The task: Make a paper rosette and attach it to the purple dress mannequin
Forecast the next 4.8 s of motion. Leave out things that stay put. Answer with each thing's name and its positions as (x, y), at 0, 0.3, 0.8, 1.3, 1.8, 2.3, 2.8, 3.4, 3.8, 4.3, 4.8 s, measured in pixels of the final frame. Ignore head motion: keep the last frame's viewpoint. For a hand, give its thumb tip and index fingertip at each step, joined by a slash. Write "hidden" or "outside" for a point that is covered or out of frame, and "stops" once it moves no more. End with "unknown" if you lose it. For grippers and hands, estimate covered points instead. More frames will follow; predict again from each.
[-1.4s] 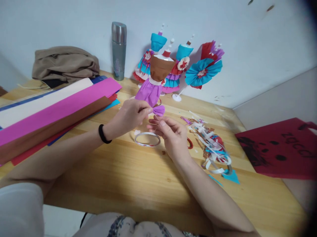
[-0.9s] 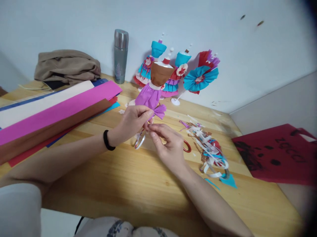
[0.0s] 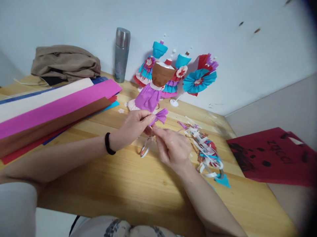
purple and brown pleated paper rosette: (159, 117) (159, 117) (163, 120) (165, 123) (163, 109) (164, 110) (162, 112) (164, 127) (156, 143) (152, 135) (157, 121)
thin white tape roll: (146, 147) (140, 144) (141, 145) (143, 143) (143, 141) (147, 156) (154, 165) (163, 152) (171, 151) (167, 154) (162, 159)
left hand: (156, 116)/(153, 127) (156, 117)/(155, 126) (159, 121)/(157, 131) (162, 123)/(156, 132) (156, 111)/(152, 120) (157, 110)/(153, 119) (156, 110)/(152, 117) (157, 120)/(149, 129) (153, 135)/(143, 138) (146, 129)/(142, 133) (151, 118)/(145, 126)
right hand: (156, 137)/(148, 131) (157, 140)/(149, 138) (167, 124)/(164, 126) (171, 122)/(170, 124) (155, 129)/(153, 122) (142, 148)/(138, 153) (148, 142)/(143, 160) (157, 126)/(158, 139) (159, 126)/(159, 138) (155, 128)/(157, 136) (157, 127)/(157, 143)

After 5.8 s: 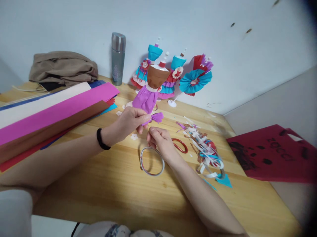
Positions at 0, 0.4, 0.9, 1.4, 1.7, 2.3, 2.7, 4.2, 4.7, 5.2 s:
purple and brown pleated paper rosette: (155, 118) (155, 118) (153, 114) (153, 118) (154, 119) (154, 122) (155, 125) hidden (148, 174) (149, 174)
thin white tape roll: (152, 161) (152, 156) (149, 158) (144, 160) (144, 157) (142, 157) (142, 157) hidden (149, 161) (149, 164)
scissors with red and yellow handles: (177, 144) (177, 144) (177, 144) (177, 144) (168, 145) (176, 148) (171, 147) (180, 148) (176, 150) (186, 161)
left hand: (149, 117)/(146, 127) (151, 116)/(146, 127) (149, 114)/(148, 123) (150, 117)/(147, 128) (151, 118)/(148, 128) (150, 120)/(144, 128) (150, 121)/(139, 128) unknown
right hand: (148, 126)/(148, 140) (150, 126)/(148, 139) (163, 125)/(145, 135) (154, 124)/(150, 128) (175, 145)/(168, 139) (173, 157)/(171, 147) (163, 152)/(165, 141) (170, 148)/(175, 148) (176, 151)/(178, 149) (151, 151)/(147, 149)

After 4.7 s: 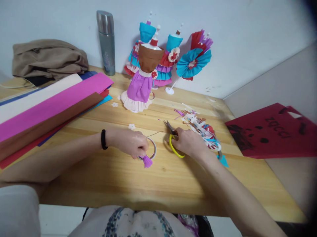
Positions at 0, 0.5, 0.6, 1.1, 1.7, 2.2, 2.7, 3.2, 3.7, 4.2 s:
purple and brown pleated paper rosette: (147, 161) (147, 160) (147, 163) (144, 151) (150, 115) (161, 114) (164, 106) (172, 102) (165, 105) (165, 113)
thin white tape roll: (147, 149) (148, 151) (148, 153) (122, 150) stops
scissors with red and yellow handles: (173, 136) (183, 145) stops
left hand: (142, 153)/(134, 157) (141, 152)/(134, 158) (140, 153)/(134, 159) (139, 145)/(133, 151) (143, 110)/(139, 118) (156, 113)/(152, 118) (164, 109)/(162, 98) (178, 101)/(166, 104) (172, 109)/(165, 107) (170, 114)/(165, 114)
right hand: (174, 137)/(176, 135) (149, 140)/(146, 138) (148, 139)/(145, 137) (145, 141)/(143, 142) (148, 124)/(146, 105) (158, 114)/(153, 108) (166, 109)/(163, 107) (173, 108)/(173, 94) (168, 111)/(170, 106) (174, 110)/(178, 112)

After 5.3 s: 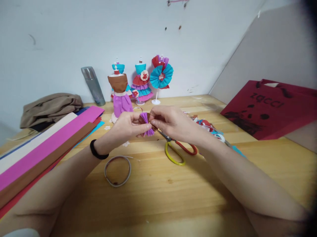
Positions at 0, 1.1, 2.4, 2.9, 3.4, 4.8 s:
purple and brown pleated paper rosette: (148, 124) (145, 121) (144, 119) (143, 121) (142, 121) (144, 111)
left hand: (154, 127)/(151, 128) (150, 119)/(148, 124) (149, 121)/(145, 124) (147, 123)/(146, 126) (145, 122)/(144, 126) (152, 120)/(149, 124)
right hand: (154, 120)/(154, 126) (155, 119)/(154, 125) (153, 116)/(156, 124) (152, 123)/(153, 119) (155, 120)/(156, 127) (155, 112)/(154, 118)

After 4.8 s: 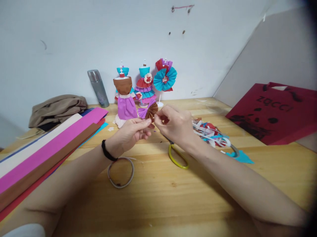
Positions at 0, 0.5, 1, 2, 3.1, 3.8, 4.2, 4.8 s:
purple and brown pleated paper rosette: (149, 113) (148, 112) (146, 112) (147, 114) (143, 118) (145, 127) (140, 122) (142, 122)
left hand: (156, 122)/(153, 126) (151, 121)/(152, 126) (149, 120)/(146, 131) (138, 119)/(139, 124) (148, 119)/(145, 122) (148, 131)/(147, 133) (142, 126)/(139, 127) (144, 124)/(141, 126)
right hand: (159, 114)/(158, 120) (157, 116)/(157, 123) (153, 120)/(153, 126) (158, 118)/(158, 122) (156, 122)/(157, 128) (152, 122)/(153, 128) (149, 123)/(150, 127) (150, 125)/(151, 131)

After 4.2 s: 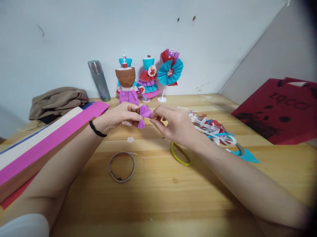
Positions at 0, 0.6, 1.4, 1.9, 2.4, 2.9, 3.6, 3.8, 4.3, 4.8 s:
left hand: (145, 120)/(142, 122) (147, 118)/(144, 120) (147, 121)/(147, 123) stops
right hand: (153, 118)/(153, 122) (153, 120)/(154, 126) (158, 116)/(160, 120) (151, 122)/(153, 119) (151, 122)/(150, 119) (154, 118)/(153, 123) (155, 118)/(153, 121) (155, 118)/(153, 122) (155, 118)/(152, 120) (151, 121)/(151, 115)

